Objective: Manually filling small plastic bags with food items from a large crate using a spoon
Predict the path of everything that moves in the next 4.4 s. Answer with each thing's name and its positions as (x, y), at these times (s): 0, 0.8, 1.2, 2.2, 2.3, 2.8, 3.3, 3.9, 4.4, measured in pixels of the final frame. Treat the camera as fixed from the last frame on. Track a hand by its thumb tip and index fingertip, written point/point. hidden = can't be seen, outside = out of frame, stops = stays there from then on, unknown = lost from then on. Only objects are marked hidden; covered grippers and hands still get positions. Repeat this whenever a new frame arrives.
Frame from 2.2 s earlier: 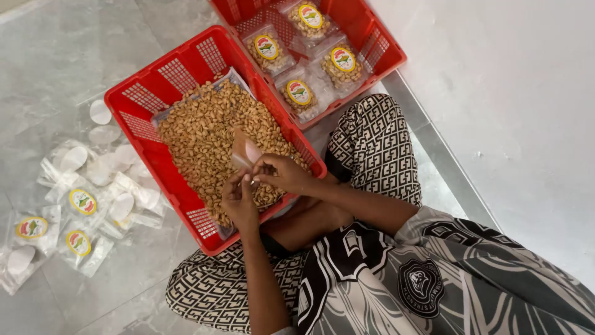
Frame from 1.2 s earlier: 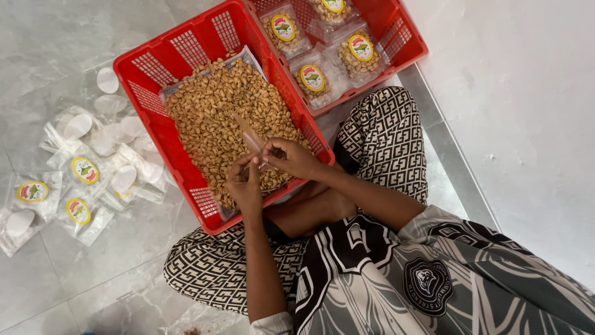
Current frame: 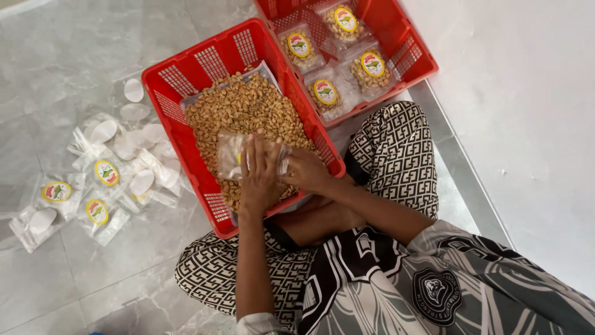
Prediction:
clear zip bag with oval label: (247, 156) (274, 161) (264, 163) (227, 175) (228, 175) (229, 176) (237, 182) (246, 180) (248, 178)
metal spoon: hidden hidden (290, 165) (271, 128) (272, 145) (279, 150) (276, 159) (260, 122) (261, 112)
left hand: (277, 179)/(278, 140) (286, 168)/(269, 144) (275, 160)/(264, 149) (214, 166)/(200, 147) (216, 167)/(202, 149) (221, 169)/(199, 151) (230, 172)/(219, 153) (244, 180)/(236, 146) (257, 172)/(246, 147)
right hand: (273, 178)/(280, 163) (283, 166)/(278, 163) (284, 159)/(276, 149) (278, 132)/(288, 126) (288, 155)/(277, 143) (284, 145)/(281, 145) (283, 152)/(275, 154) (292, 106)/(282, 108) (287, 79)/(279, 90)

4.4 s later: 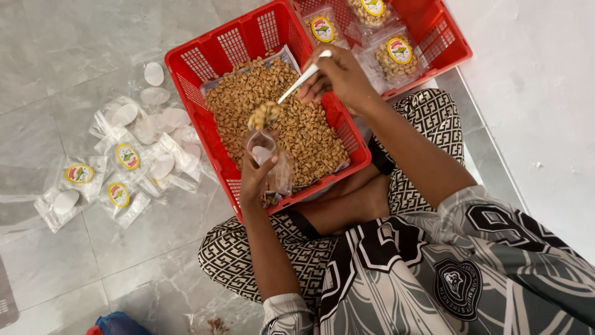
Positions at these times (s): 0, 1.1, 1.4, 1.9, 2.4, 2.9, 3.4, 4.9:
clear zip bag with oval label: (269, 163) (255, 165) (257, 164) (264, 167) (269, 167) (270, 168) (262, 170) (260, 162)
metal spoon: (286, 94) (294, 144) (301, 143) (289, 114) (270, 91) (252, 143) (255, 154) (301, 146)
left hand: (279, 156)/(267, 131) (237, 167)/(237, 136) (241, 164)/(246, 135) (251, 174)/(255, 153) (265, 168)/(267, 129) (262, 166)/(252, 138) (265, 168)/(251, 147) (254, 167)/(245, 147)
right hand: (315, 59)/(307, 71) (296, 138)/(293, 141) (304, 133)/(300, 135) (316, 94)/(306, 98) (286, 45)/(277, 58) (245, 133)/(234, 135) (247, 143)/(235, 143) (301, 135)/(298, 138)

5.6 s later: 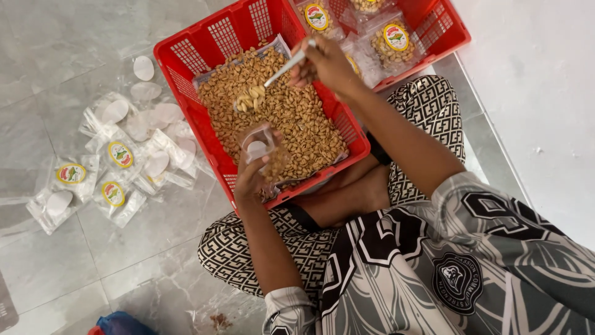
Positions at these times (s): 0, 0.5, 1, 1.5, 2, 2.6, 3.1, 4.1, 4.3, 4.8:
clear zip bag with oval label: (264, 153) (265, 158) (250, 158) (257, 159) (265, 155) (266, 160) (253, 160) (283, 133) (289, 126) (289, 127)
metal spoon: (276, 76) (261, 121) (306, 125) (299, 141) (297, 83) (280, 103) (303, 110) (335, 149) stops
left hand: (269, 156)/(267, 125) (266, 157)/(262, 126) (226, 160)/(228, 122) (236, 158)/(234, 130) (263, 156)/(263, 127) (260, 156)/(259, 133) (223, 155)/(235, 135) (270, 145)/(275, 141) (304, 142)/(296, 138) (310, 136)/(297, 154)
right hand: (303, 45)/(296, 55) (265, 102)/(258, 113) (315, 106)/(314, 103) (306, 135)/(299, 135) (333, 60)/(322, 70) (319, 66)/(306, 71) (335, 100)/(327, 96) (299, 143)/(288, 139) (298, 138)/(303, 138) (306, 147)/(300, 130)

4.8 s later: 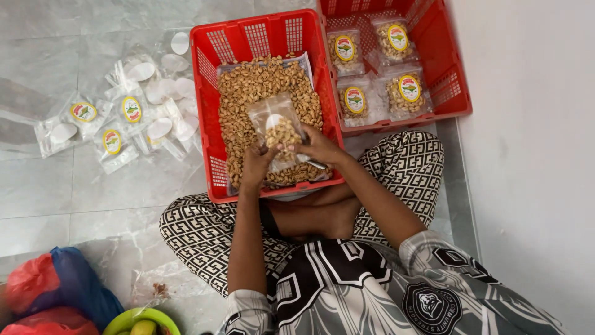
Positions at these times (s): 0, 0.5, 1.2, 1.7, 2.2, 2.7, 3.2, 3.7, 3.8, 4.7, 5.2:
left hand: (292, 143)/(276, 154) (293, 143)/(283, 150) (292, 147)/(286, 148) (282, 146)/(280, 141) (277, 129)/(273, 148) (287, 144)/(278, 138) (273, 137)/(261, 161) (279, 138)/(271, 139) (284, 133)/(269, 133) (273, 141)/(272, 144) (272, 137)/(265, 136)
right hand: (288, 152)/(289, 136) (279, 149)/(308, 157) (288, 142)/(294, 136) (278, 129)/(296, 127) (274, 119)/(292, 140) (277, 145)/(275, 135) (291, 142)/(286, 132) (286, 134)/(290, 133) (287, 134)/(288, 134) (277, 136)/(284, 134) (279, 129)/(283, 119)

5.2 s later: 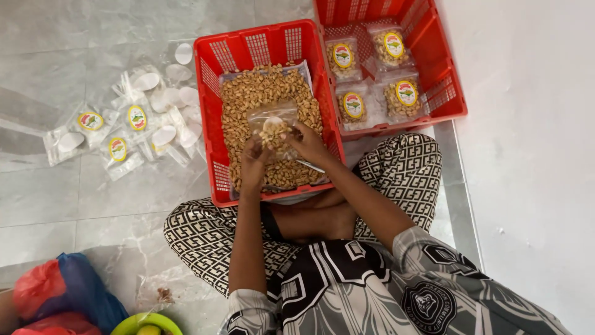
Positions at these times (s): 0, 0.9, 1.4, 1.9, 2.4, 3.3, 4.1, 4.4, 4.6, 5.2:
clear zip bag with oval label: (274, 130) (283, 146) (284, 147) (283, 136) (280, 133) (279, 140) (285, 152) (286, 158) (287, 160) (286, 163)
left hand: (275, 142)/(268, 142) (273, 143)/(275, 144) (296, 147)/(288, 155) (296, 155)/(289, 150) (290, 144)/(279, 148) (282, 144)/(281, 139) (278, 143)/(276, 142) (280, 145)/(276, 144) (283, 139)/(282, 139) (283, 147)/(280, 147)
right hand: (281, 134)/(286, 124) (286, 132)/(283, 133) (282, 142)/(281, 139) (282, 141)/(281, 141) (281, 145)/(285, 143) (282, 142)/(294, 137) (285, 133)/(280, 135) (282, 139)/(277, 138) stops

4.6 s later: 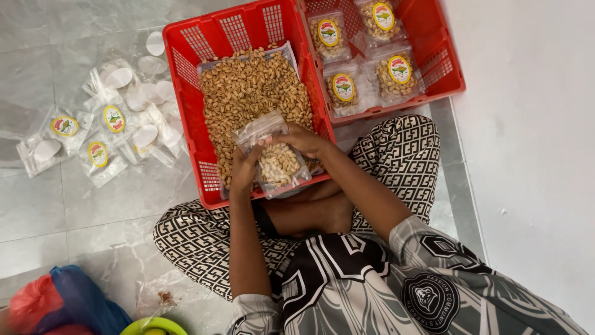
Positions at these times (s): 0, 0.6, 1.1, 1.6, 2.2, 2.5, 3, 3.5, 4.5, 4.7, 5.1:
left hand: (266, 134)/(265, 133) (268, 141)/(265, 141) (255, 140)/(257, 150) (270, 134)/(264, 133) (252, 141)/(259, 138) (263, 134)/(264, 138) (245, 136)/(255, 147) (259, 132)/(257, 128) (259, 132)/(253, 130) (262, 132)/(255, 130) (252, 137)/(253, 136)
right hand: (266, 135)/(261, 133) (263, 139)/(259, 136) (271, 132)/(267, 132) (263, 133)/(263, 130) (274, 127)/(273, 131) (264, 133)/(266, 129) (268, 123)/(270, 135) (259, 133)/(260, 132) (256, 131)/(256, 129) (257, 132)/(257, 130) (265, 126)/(264, 131)

